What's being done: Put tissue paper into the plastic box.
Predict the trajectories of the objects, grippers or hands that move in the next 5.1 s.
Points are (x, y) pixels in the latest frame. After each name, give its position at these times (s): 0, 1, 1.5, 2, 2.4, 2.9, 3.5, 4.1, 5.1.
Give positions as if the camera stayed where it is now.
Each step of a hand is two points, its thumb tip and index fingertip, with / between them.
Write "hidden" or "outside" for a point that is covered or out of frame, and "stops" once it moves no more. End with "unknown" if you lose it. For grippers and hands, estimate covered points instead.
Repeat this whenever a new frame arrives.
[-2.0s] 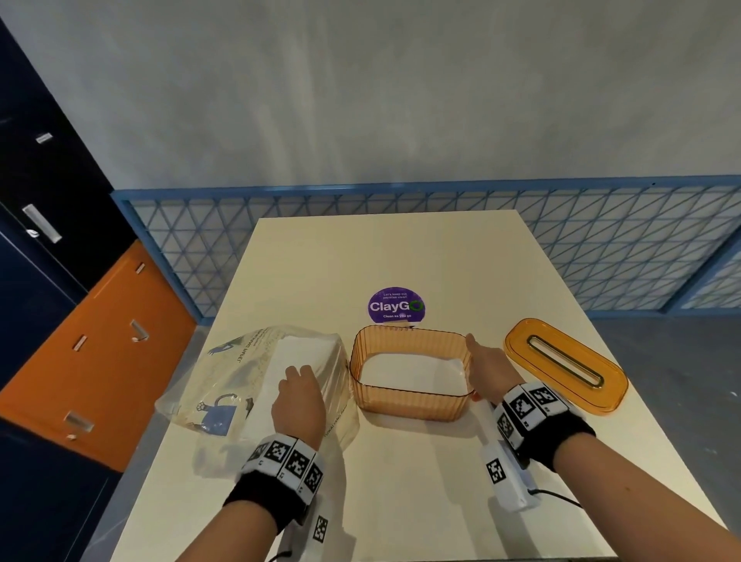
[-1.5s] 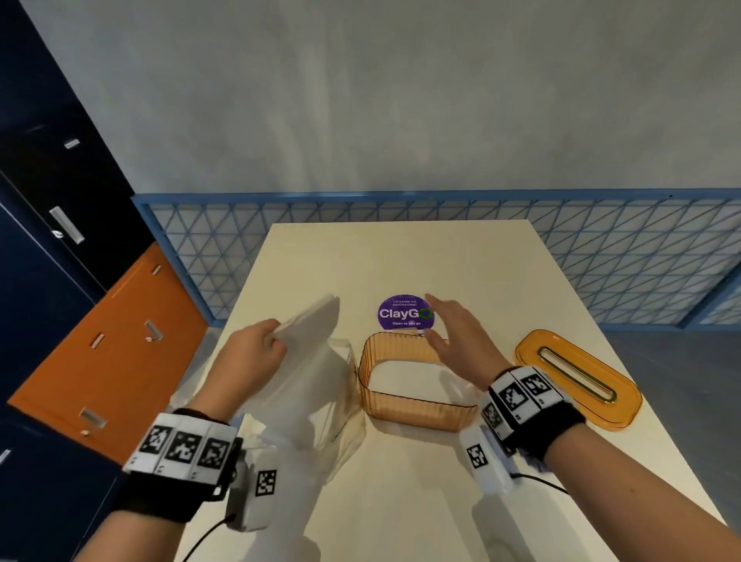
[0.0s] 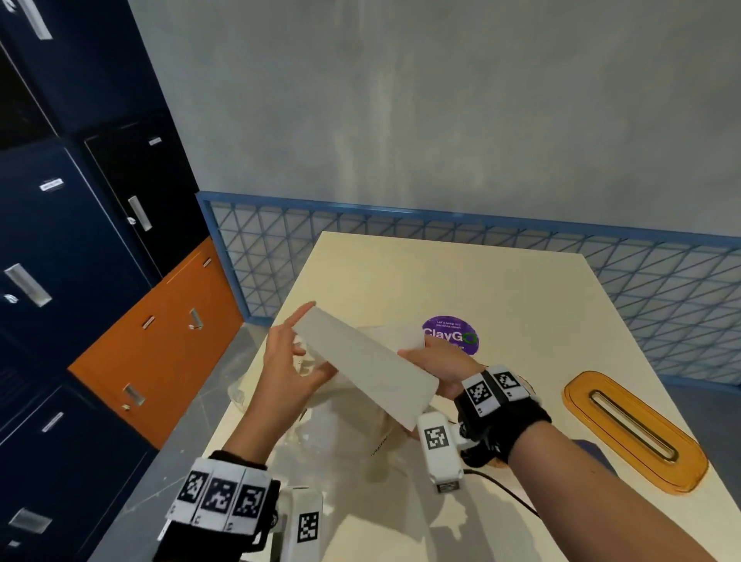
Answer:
stack of white tissues: (367, 365) (347, 391) (342, 378) (344, 375) (348, 382) (369, 380) (367, 402) (352, 371) (332, 347)
left hand: (335, 356)/(319, 312) (304, 378)/(291, 376) (304, 369)/(301, 354) (309, 387)/(307, 365) (314, 378)/(295, 351) (319, 369)/(307, 346) (358, 378)/(364, 378) (358, 369)/(352, 352) (317, 352)/(317, 335)
right hand: (394, 358)/(390, 350) (395, 340)/(372, 370) (384, 370)/(378, 352) (387, 380)/(385, 357) (385, 374)/(396, 338) (403, 354)/(418, 336) (379, 355)/(382, 338) (368, 384)/(365, 351) (372, 365)/(371, 346)

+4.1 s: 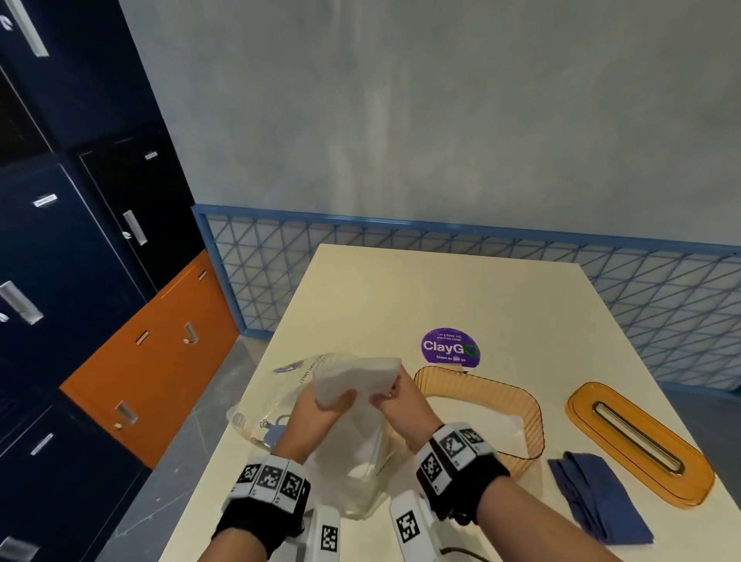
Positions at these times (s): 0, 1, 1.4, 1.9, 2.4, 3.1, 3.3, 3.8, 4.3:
stack of white tissues: (355, 388) (335, 365) (346, 405) (347, 404) (421, 374) (470, 418) (468, 419) (465, 427) (486, 438)
left hand: (362, 387)/(356, 369) (320, 370)/(320, 352) (331, 417)/(320, 393) (326, 419)/(324, 396) (388, 363)/(386, 351) (431, 381)/(434, 372) (433, 388)/(435, 372) (450, 428)/(455, 404) (469, 428)/(465, 408)
right hand: (372, 402)/(368, 367) (376, 382)/(374, 362) (389, 397)/(383, 378) (395, 396)/(387, 384) (461, 378)/(456, 361) (519, 417)/(521, 411) (517, 423)/(516, 417) (504, 434)/(491, 421) (499, 425)/(513, 436)

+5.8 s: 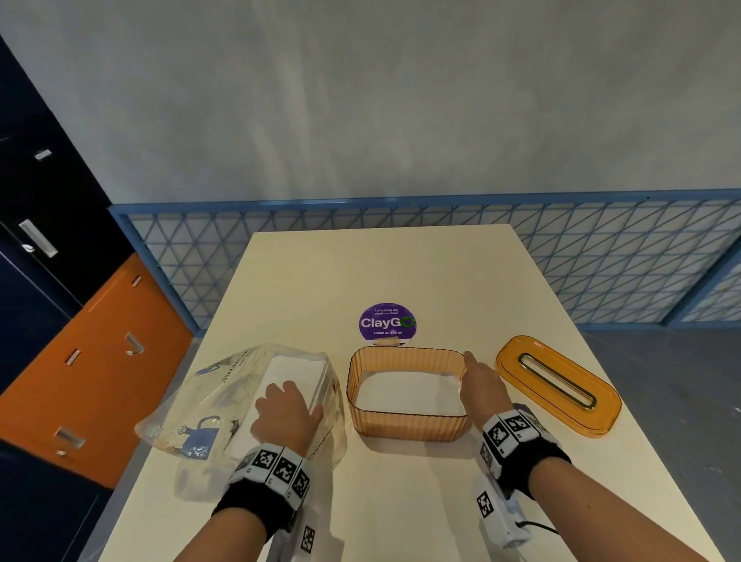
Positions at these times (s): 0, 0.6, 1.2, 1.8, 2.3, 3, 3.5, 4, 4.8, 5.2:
stack of white tissues: (278, 396) (275, 399) (298, 337) (286, 336) (266, 352) (256, 388) (261, 404) (266, 396) (408, 381) (411, 389)
left hand: (318, 400)/(288, 392) (295, 414)/(285, 381) (287, 357)/(291, 328) (245, 358)/(212, 335) (236, 357)/(243, 340) (223, 389)/(225, 370) (228, 402)/(219, 377) (236, 402)/(220, 362) (358, 363)/(361, 328) (373, 409)/(377, 374)
right hand: (474, 376)/(468, 346) (474, 378)/(469, 346) (355, 298)/(345, 337) (328, 326)/(321, 313) (326, 350)/(337, 306) (314, 388)/(311, 369) (327, 391)/(323, 374) (323, 380)/(323, 360) (454, 372)/(456, 368) (450, 376)/(444, 353)

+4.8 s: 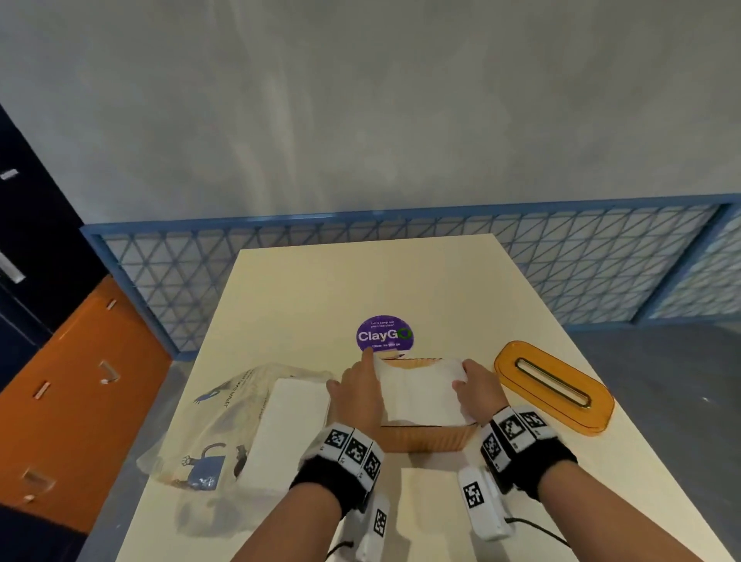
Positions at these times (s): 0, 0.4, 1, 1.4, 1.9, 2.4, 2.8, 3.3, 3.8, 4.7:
stack of white tissues: (286, 431) (286, 431) (286, 431) (286, 431) (286, 431) (286, 431) (290, 435) (372, 356) (405, 357) (434, 392)
left hand: (365, 378)/(365, 342) (382, 424)/(383, 388) (404, 403)/(395, 395) (398, 398)/(401, 386) (319, 409)/(300, 401) (318, 409)/(305, 405) (299, 419)/(301, 405) (333, 379)/(351, 348) (323, 366)/(331, 373) (381, 382)/(371, 332)
right hand: (460, 381)/(460, 377) (457, 386)/(448, 363) (417, 395)/(440, 414) (421, 396)/(429, 396) (478, 394)/(462, 354) (480, 401)/(462, 356) (479, 401)/(463, 356) (397, 314)/(369, 352) (424, 338)/(408, 323) (464, 385)/(466, 394)

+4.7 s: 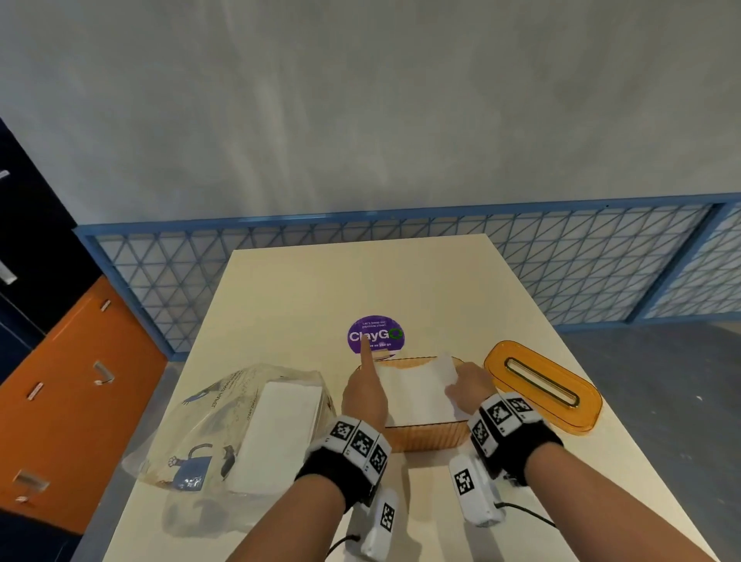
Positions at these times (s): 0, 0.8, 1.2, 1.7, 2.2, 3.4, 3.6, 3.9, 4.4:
stack of white tissues: (418, 392) (407, 406) (405, 405) (405, 405) (405, 405) (405, 405) (405, 405) hidden hidden
stack of white tissues: (277, 435) (277, 435) (277, 435) (277, 435) (277, 435) (396, 340) (405, 355) (412, 393) (413, 397)
left hand: (367, 381)/(359, 332) (382, 414)/(391, 388) (363, 366)/(370, 353) (319, 416)/(289, 395) (297, 422)/(293, 399) (338, 346)/(326, 331) (352, 346)/(341, 336) (357, 383)/(350, 340) (364, 383)/(361, 346)
right hand: (451, 385)/(453, 394) (432, 418)/(415, 383) (435, 372)/(423, 360) (467, 382)/(458, 353) (465, 382)/(458, 354) (426, 331)/(413, 321) (433, 345)/(421, 337) (454, 383)/(452, 381) (448, 382)/(449, 370)

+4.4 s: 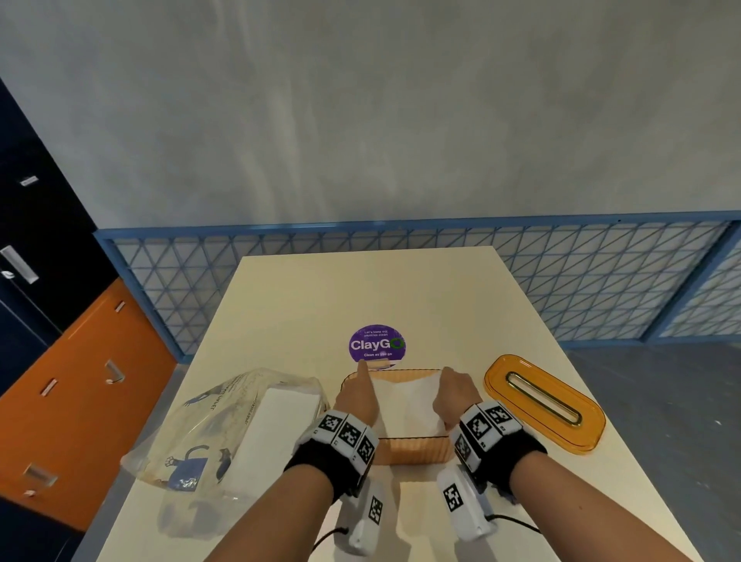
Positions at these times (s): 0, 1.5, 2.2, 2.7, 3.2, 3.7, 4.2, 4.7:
stack of white tissues: (408, 407) (401, 420) (401, 420) (401, 420) (401, 420) (401, 420) (401, 420) hidden
stack of white tissues: (271, 440) (271, 440) (283, 358) (376, 362) (405, 357) (398, 361) (404, 393) (411, 406)
left hand: (361, 391)/(360, 354) (310, 422)/(289, 416) (269, 376)/(272, 385) (385, 398)/(386, 369) (348, 346)/(355, 356) (350, 360)/(354, 354) (354, 386)/(357, 376) (357, 396)/(356, 346)
right hand: (445, 394)/(447, 381) (467, 387)/(455, 390) (434, 358)/(430, 369) (400, 360)/(383, 348) (423, 352)/(411, 337) (423, 352)/(421, 347) (446, 391)/(445, 376) (446, 396)/(446, 362)

